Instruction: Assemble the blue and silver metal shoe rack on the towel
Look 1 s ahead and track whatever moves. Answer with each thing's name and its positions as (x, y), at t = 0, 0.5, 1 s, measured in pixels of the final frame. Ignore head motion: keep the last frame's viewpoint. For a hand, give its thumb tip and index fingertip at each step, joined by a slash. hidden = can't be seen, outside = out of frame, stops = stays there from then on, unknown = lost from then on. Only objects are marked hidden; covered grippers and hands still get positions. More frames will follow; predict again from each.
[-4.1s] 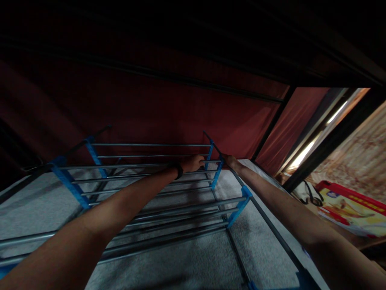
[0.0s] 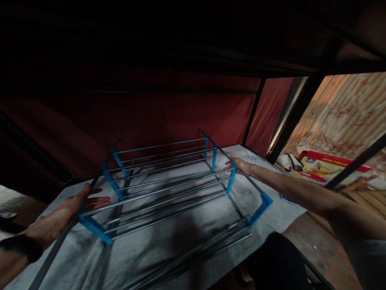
blue and silver metal shoe rack: (172, 187) (172, 191) (171, 195)
right hand: (230, 156)/(225, 164) (235, 155)/(229, 162) (260, 189)/(249, 193)

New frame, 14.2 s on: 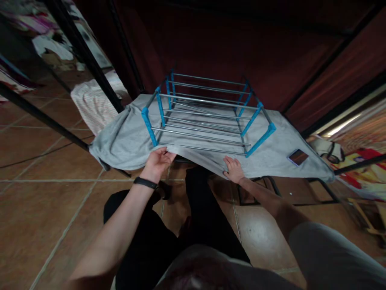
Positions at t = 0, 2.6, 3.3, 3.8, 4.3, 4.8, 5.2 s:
silver metal rod: hidden hidden hidden (206, 162) (202, 160) (191, 157) (198, 154)

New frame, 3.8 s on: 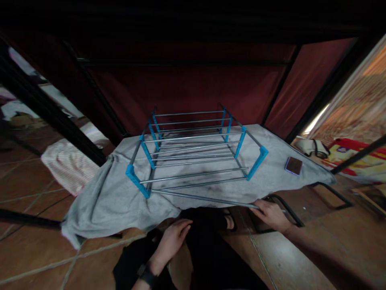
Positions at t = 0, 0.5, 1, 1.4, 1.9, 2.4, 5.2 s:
silver metal rod: (208, 199) (204, 198) (191, 197) (197, 190) (200, 189) stops
left hand: (189, 226)/(194, 222) (175, 210)/(184, 196) (181, 202)/(185, 198) (188, 195)/(189, 192) (186, 197)/(189, 189) (181, 197)/(183, 190) (213, 151)/(216, 151)
right hand: (254, 210)/(255, 211) (233, 199)/(235, 199) (227, 192)/(226, 192) (229, 188)/(225, 184) (234, 188)/(236, 183) (229, 189)/(225, 186) unknown

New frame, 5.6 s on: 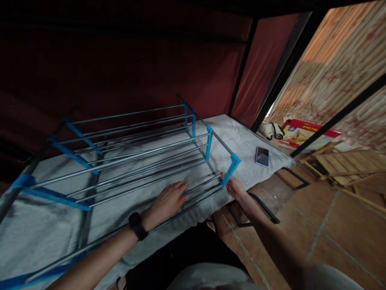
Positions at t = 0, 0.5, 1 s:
left hand: (186, 199)/(191, 188) (170, 188)/(173, 182) (179, 176)/(183, 174)
right hand: (223, 176)/(221, 177) (209, 163)/(207, 162) (206, 162)/(203, 161)

